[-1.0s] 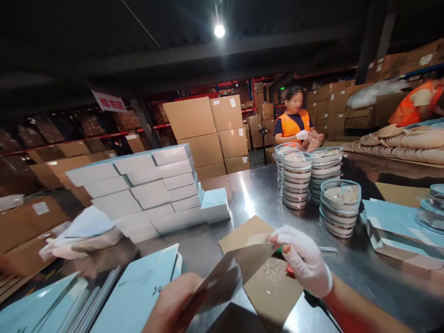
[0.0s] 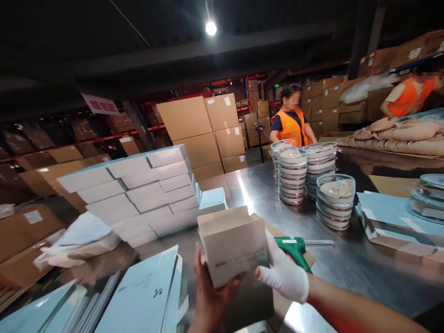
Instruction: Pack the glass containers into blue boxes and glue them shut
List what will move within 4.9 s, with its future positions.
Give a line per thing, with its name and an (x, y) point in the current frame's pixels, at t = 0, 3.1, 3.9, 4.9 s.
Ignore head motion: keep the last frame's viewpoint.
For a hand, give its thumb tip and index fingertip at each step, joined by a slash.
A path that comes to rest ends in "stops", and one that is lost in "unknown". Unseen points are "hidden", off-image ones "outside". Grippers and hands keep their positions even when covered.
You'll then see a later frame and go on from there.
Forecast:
light blue cardboard box: (237, 270) (235, 283) (232, 274) (176, 212)
green hot glue gun: (293, 248) (276, 252) hidden (276, 249)
left hand: (226, 272)/(192, 248) (206, 257)/(206, 242) (220, 278)/(221, 263) (179, 249)/(162, 237)
right hand: (260, 264)/(252, 222) (276, 232)/(283, 242) (254, 267)/(243, 254) (324, 191)/(331, 193)

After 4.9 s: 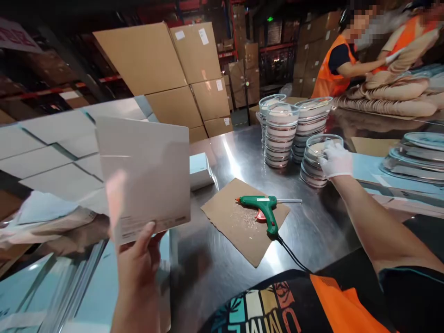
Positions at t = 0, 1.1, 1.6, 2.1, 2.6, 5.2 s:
light blue cardboard box: (146, 180) (236, 207) (236, 207) (245, 220) (230, 227) (230, 227)
clear glass container: (322, 148) (297, 137) (294, 123) (237, 215) (226, 223) hidden
left hand: (156, 217)/(135, 207) (218, 235)/(204, 211) (220, 235)/(205, 213) (235, 248)/(220, 223) (226, 242)/(220, 225) (220, 225)/(215, 216)
right hand: (314, 152)/(320, 154) (298, 134)/(298, 140) (298, 120)/(302, 125) (249, 201)/(246, 188) (238, 227)/(236, 206) unknown

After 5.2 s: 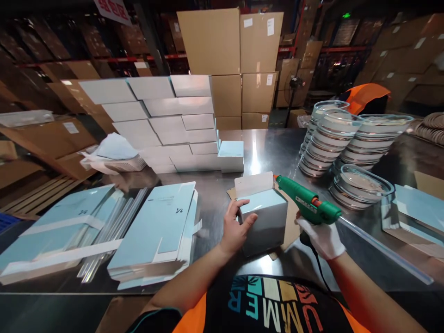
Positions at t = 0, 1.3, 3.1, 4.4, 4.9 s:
light blue cardboard box: (262, 217) (256, 220) (252, 191) (235, 138) (235, 138)
light blue cardboard box: (158, 224) (158, 224) (158, 224) (226, 202) (252, 198)
left hand: (255, 212)/(249, 203) (242, 225)/(239, 211) (208, 215)/(197, 190) (212, 222)/(222, 214) (251, 212)/(221, 185)

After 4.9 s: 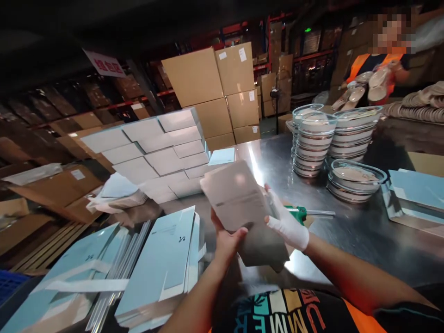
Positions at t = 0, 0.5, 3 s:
green hot glue gun: (297, 215) (297, 215) (286, 216)
light blue cardboard box: (243, 213) (238, 214) (246, 235)
left hand: (246, 226)/(216, 204) (239, 237)/(229, 223) (228, 217)/(223, 207)
right hand: (264, 219)/(255, 186) (249, 220)/(249, 190) (287, 205)/(291, 218)

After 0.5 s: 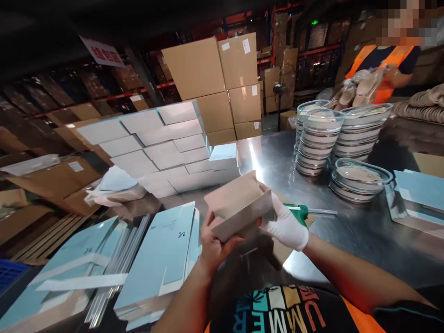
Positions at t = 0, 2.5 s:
green hot glue gun: (298, 213) (288, 215)
light blue cardboard box: (241, 213) (249, 235)
left hand: (241, 236)/(231, 221) (231, 216)/(225, 204)
right hand: (252, 219)/(251, 188) (289, 204)/(292, 217)

